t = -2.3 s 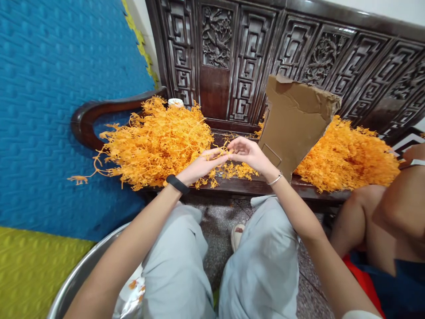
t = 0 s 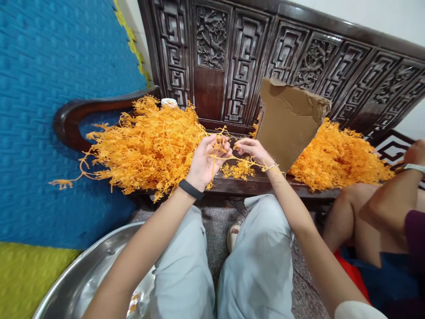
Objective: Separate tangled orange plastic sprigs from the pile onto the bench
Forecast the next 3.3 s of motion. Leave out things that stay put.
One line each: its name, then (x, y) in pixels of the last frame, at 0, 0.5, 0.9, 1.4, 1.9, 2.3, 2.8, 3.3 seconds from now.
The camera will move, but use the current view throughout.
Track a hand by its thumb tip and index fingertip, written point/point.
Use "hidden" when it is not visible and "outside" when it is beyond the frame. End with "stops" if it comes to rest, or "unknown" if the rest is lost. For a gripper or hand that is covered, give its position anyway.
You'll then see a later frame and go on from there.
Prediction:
bare orange plastic stem: (229, 157) (233, 155) (231, 152) (222, 149) (228, 139) (234, 138) (227, 137) (224, 138)
left hand: (217, 134)/(226, 142) (236, 169)/(246, 140) (233, 172)/(247, 139) (225, 167)/(231, 131) (224, 168)/(221, 140) (226, 207)/(227, 198) (222, 205)/(224, 197) (224, 200)/(227, 194)
right hand: (239, 146)/(237, 144) (244, 162)/(242, 160) (241, 153)/(240, 154) (242, 164)/(239, 167) (249, 137)/(247, 140) (249, 136)/(246, 139) (242, 132)/(243, 131) (204, 134)/(206, 141)

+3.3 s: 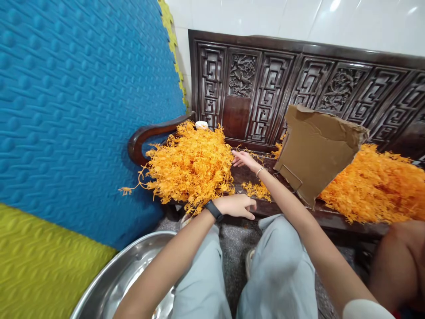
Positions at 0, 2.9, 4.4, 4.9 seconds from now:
orange plastic sprig with florets: hidden (225, 86) (256, 195) (235, 189)
left hand: (254, 220)/(256, 214) (218, 166)/(211, 166) (267, 163)/(266, 155) (255, 159)/(258, 171)
right hand: (233, 153)/(234, 159) (227, 47)/(227, 49) (259, 165)/(265, 178) (245, 177)/(247, 174)

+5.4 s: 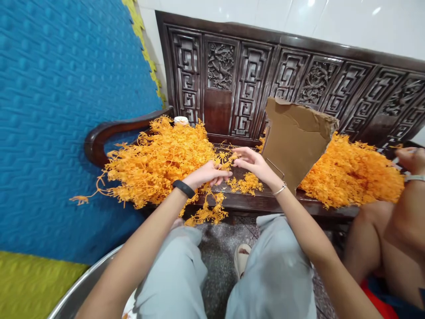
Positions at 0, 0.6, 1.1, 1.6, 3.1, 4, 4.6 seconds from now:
orange plastic sprig with florets: (214, 188) (219, 188) (220, 190) (227, 192) (217, 188) (210, 193) (213, 193)
left hand: (235, 175)/(227, 182) (238, 166)/(235, 161) (238, 165)/(237, 170) (242, 168)/(237, 174) (239, 174)/(231, 183) (232, 173)/(227, 180) (235, 175)/(227, 183)
right hand: (236, 162)/(233, 152) (240, 159)/(242, 160) (241, 161)/(244, 162) (247, 164)/(247, 167) (249, 161)/(248, 161) (249, 179)/(245, 178) (247, 161)/(243, 161)

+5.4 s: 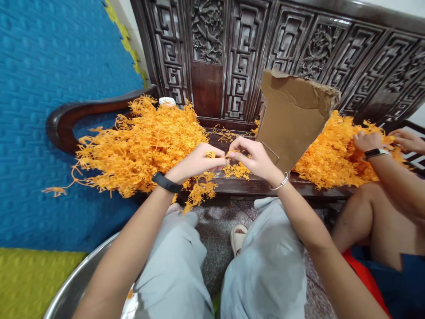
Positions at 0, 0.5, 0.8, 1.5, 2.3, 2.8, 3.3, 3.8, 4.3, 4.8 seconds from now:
orange plastic sprig with florets: (205, 182) (214, 200) (213, 198) (204, 191) (203, 194) (204, 193) (206, 191) (210, 188) stops
small orange plastic floret: hidden (235, 158) (241, 162) (247, 135) hidden hidden hidden hidden hidden hidden
left hand: (228, 163)/(221, 172) (235, 169)/(220, 181) (236, 174)/(214, 185) (231, 170)/(216, 179) (231, 184)/(222, 182) (229, 175)/(226, 173) (232, 170)/(229, 167) (234, 157)/(230, 166) (232, 151)/(229, 162) (237, 165)/(230, 175)
right hand: (228, 155)/(233, 156) (236, 156)/(235, 161) (244, 158)/(244, 162) (248, 135)/(246, 135) (240, 152)/(239, 149) (222, 172)/(213, 162) (226, 166)/(234, 162) (234, 151)/(232, 147) (230, 145)/(237, 145) (235, 156)/(237, 152)

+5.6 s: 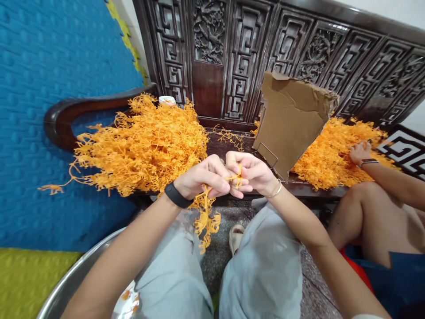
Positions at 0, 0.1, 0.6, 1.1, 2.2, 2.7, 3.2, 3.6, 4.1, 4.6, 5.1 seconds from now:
orange plastic sprig with florets: (207, 206) (206, 209) (208, 220) (211, 185) (213, 179) (218, 182) (218, 178) (212, 178) stops
small orange plastic floret: (239, 173) (240, 176) (241, 155) (238, 141) hidden hidden hidden hidden hidden hidden hidden
left hand: (232, 191)/(218, 199) (232, 196)/(217, 203) (218, 172)/(195, 184) (225, 143)/(220, 155) (210, 131)/(227, 142) (209, 128)/(227, 126) (229, 146)/(230, 134) (223, 138)/(224, 143) (226, 141)/(226, 140) (228, 143)/(226, 141) (222, 139)/(226, 135)
right hand: (243, 173)/(238, 172) (244, 177)/(239, 175) (245, 152)/(243, 150) (239, 139)/(238, 138) (234, 144)/(235, 150) (216, 156)/(215, 151) (224, 145)/(224, 142) (227, 139)/(225, 140) (230, 139)/(229, 141) (232, 138)/(229, 143) (223, 147)/(220, 136)

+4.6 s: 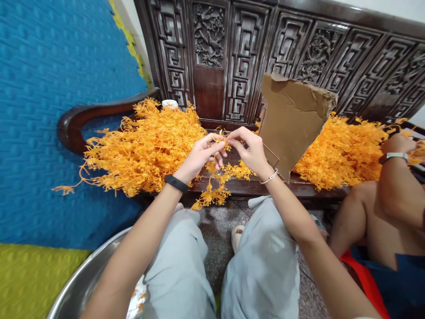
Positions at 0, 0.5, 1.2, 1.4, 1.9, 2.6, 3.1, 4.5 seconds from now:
orange plastic sprig with florets: (215, 179) (214, 178) (212, 180) (211, 180) (209, 179) (203, 182) (205, 184) (219, 192)
left hand: (227, 145)/(226, 142) (221, 140)/(226, 136) (225, 143)/(228, 144) (229, 149)/(227, 153) (228, 148)/(224, 146) (225, 155)/(219, 156) (229, 150)/(231, 141) (222, 143)/(216, 161)
right hand: (231, 139)/(228, 144) (222, 148)/(220, 138) (230, 142)/(227, 146) (232, 141)/(227, 147) (230, 143)/(228, 144) (225, 149)/(224, 140) (230, 146)/(229, 147) (226, 147)/(229, 153)

